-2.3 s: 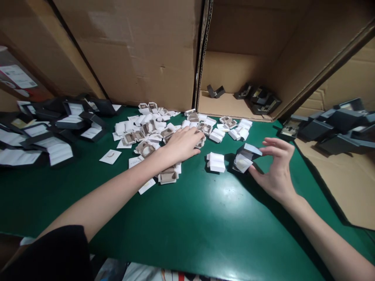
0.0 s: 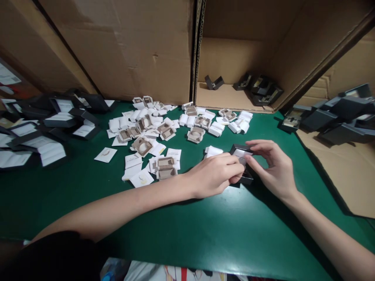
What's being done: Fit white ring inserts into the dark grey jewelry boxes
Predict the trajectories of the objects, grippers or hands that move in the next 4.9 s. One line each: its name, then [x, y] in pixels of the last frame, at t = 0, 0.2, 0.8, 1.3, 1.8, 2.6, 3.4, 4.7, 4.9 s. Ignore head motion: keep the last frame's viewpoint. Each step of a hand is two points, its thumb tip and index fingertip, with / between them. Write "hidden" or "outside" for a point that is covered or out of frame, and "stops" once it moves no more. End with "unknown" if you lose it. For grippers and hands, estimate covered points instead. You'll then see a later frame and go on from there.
dark grey jewelry box: [242, 164] [243, 165] [246, 168] [248, 164] [247, 164] [258, 153] [260, 151] [255, 157] [255, 161]
flat white lid liner: [241, 157] [242, 159] [244, 165] [244, 164] [244, 163] [256, 154] hidden hidden hidden
white ring insert: [196, 135] [196, 135] [196, 135] [197, 136] [198, 137] [198, 136] [243, 161] [264, 137] [264, 137]
left hand: [228, 175]/[232, 184] [228, 178]/[232, 187] [227, 181]/[230, 190] [213, 145]/[220, 144] [195, 141]/[206, 133] [199, 140]/[206, 129] [241, 170]/[251, 149] [249, 161]/[247, 164] [251, 159]/[249, 162]
right hand: [248, 158]/[251, 152] [246, 159]/[250, 150] [242, 162]/[241, 154] [245, 158]/[245, 151] [245, 158]/[246, 149] [247, 153]/[261, 136] [243, 173]/[250, 157] [269, 137]/[266, 138] [269, 137]/[265, 138]

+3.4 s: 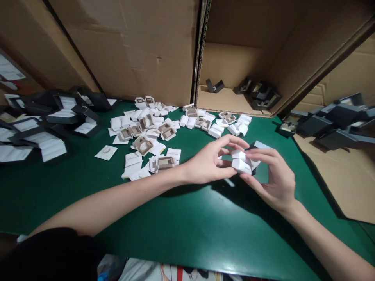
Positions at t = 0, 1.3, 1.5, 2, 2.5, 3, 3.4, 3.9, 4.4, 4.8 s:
dark grey jewelry box: [258, 152] [253, 159] [253, 163] [247, 166] [235, 157] [236, 154] [241, 155] [241, 154] [243, 155] [246, 155]
white ring insert: [241, 162] [262, 140] [263, 140] [255, 141] [252, 152] [245, 157] [240, 161] [237, 161] [235, 159] [236, 163]
left hand: [239, 171]/[250, 150] [247, 162]/[246, 166] [249, 161]/[247, 163] [245, 159]/[254, 149] [233, 143]/[235, 141] [233, 168]/[250, 139] [233, 170]/[251, 143] [231, 169]/[251, 141] [235, 168]/[243, 153] [234, 164]/[233, 162]
right hand: [241, 174]/[248, 158] [267, 140]/[264, 141] [267, 140]/[263, 141] [258, 144]/[255, 143] [253, 162]/[255, 151] [247, 166]/[242, 159] [242, 169]/[235, 162] [248, 162]/[238, 161] [245, 163]/[240, 160] [245, 164]/[238, 160]

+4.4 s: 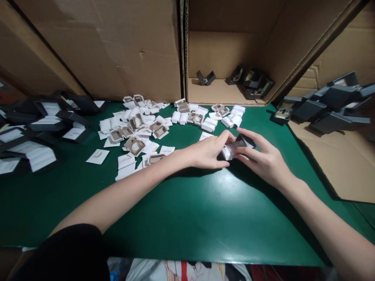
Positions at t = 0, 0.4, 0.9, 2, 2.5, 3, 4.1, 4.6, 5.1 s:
dark grey jewelry box: [236, 148] [239, 147] [239, 149] [233, 144] [234, 145] [233, 146] [230, 162] [230, 168] [236, 176]
flat white lid liner: hidden hidden hidden [232, 143] [233, 142] [233, 144] [230, 168] [230, 172] [237, 182]
white ring insert: [228, 152] [229, 156] hidden [224, 152] [228, 157] [227, 156] [225, 156] [226, 159] [230, 165]
left hand: [228, 161]/[236, 145] [228, 157]/[227, 155] [226, 156]/[229, 157] [222, 160]/[228, 157] [225, 159]/[227, 156] [213, 154]/[222, 149] [223, 155]/[225, 151] [226, 155]/[223, 148] [226, 164]/[231, 157]
right hand: [238, 155]/[233, 153] [239, 156]/[232, 153] [237, 156]/[238, 156] [239, 154]/[233, 152] [246, 154]/[230, 155] [248, 153]/[232, 155] [233, 157]/[229, 149] stops

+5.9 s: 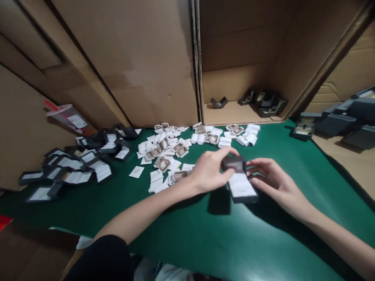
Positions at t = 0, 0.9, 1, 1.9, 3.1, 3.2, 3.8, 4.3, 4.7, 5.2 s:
dark grey jewelry box: [240, 180] [84, 149] [84, 149] [90, 150] hidden hidden hidden hidden hidden hidden
flat white lid liner: [242, 187] [88, 151] hidden hidden hidden hidden hidden hidden hidden hidden
white ring insert: [236, 169] [79, 144] hidden hidden hidden hidden hidden hidden hidden hidden
white ring insert: [203, 168] [203, 168] [203, 168] [224, 175] [253, 188] [253, 188] [253, 187] [239, 164] [231, 170] [229, 168]
dark grey jewelry box: hidden hidden hidden hidden [353, 140] [359, 137] [283, 143] [257, 159] stops
left hand: [227, 168]/[236, 155] [83, 147]/[75, 142] unknown
right hand: [252, 179]/[250, 164] [253, 168]/[252, 162] [253, 167]/[252, 163] [248, 172]/[244, 166] [338, 138]/[351, 128] [344, 137]/[360, 127] [284, 155]/[285, 144] [259, 175]/[264, 173] [260, 178]/[255, 173] [260, 177]/[255, 177]

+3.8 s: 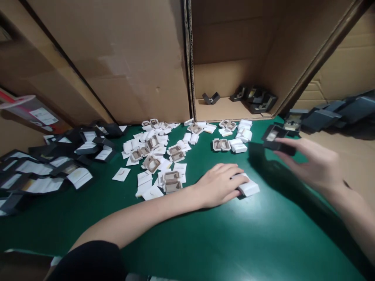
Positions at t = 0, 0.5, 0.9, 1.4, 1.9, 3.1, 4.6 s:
white ring insert: [248, 186] [234, 163] [226, 169] [221, 160] stops
dark grey jewelry box: [278, 140] [252, 156] [252, 157] [252, 157] [252, 159] [253, 157] [252, 162]
flat white lid liner: [210, 128] [210, 128] [210, 128] [210, 128] [213, 126] [255, 172] [250, 171]
left hand: [243, 195]/[248, 184] [227, 170]/[233, 159] [213, 170]/[227, 162] [195, 146]/[196, 139] [206, 134]/[222, 122] [261, 185]/[259, 174] [246, 167]/[249, 154]
right hand: [278, 152]/[279, 141] [254, 174]/[259, 171] [254, 176]/[250, 171] [255, 175]/[250, 175] [255, 176]/[250, 177] [263, 173]/[261, 172] [264, 172]/[265, 157]

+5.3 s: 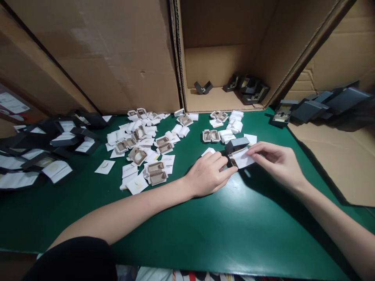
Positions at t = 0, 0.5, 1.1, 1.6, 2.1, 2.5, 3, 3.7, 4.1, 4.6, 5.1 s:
flat white lid liner: [242, 158] [239, 156] [236, 157] [236, 163] [240, 161] [246, 154] [245, 152] [237, 159] [237, 157] [236, 155] [236, 154]
left hand: [230, 174]/[235, 169] [226, 172]/[231, 169] [228, 172]/[231, 170] [238, 175]/[231, 160] [230, 164]/[230, 166] [231, 171]/[234, 164] [232, 172]/[229, 162] [234, 175]/[228, 153] stops
right hand: [250, 154]/[248, 155] [245, 156]/[244, 154] [245, 158]/[238, 157] [247, 165]/[244, 162] [243, 164]/[248, 151] [251, 153]/[260, 150] [251, 153]/[259, 149] [243, 156]/[249, 157] [244, 154]/[249, 156] [244, 156]/[246, 152] [243, 156]/[247, 155]

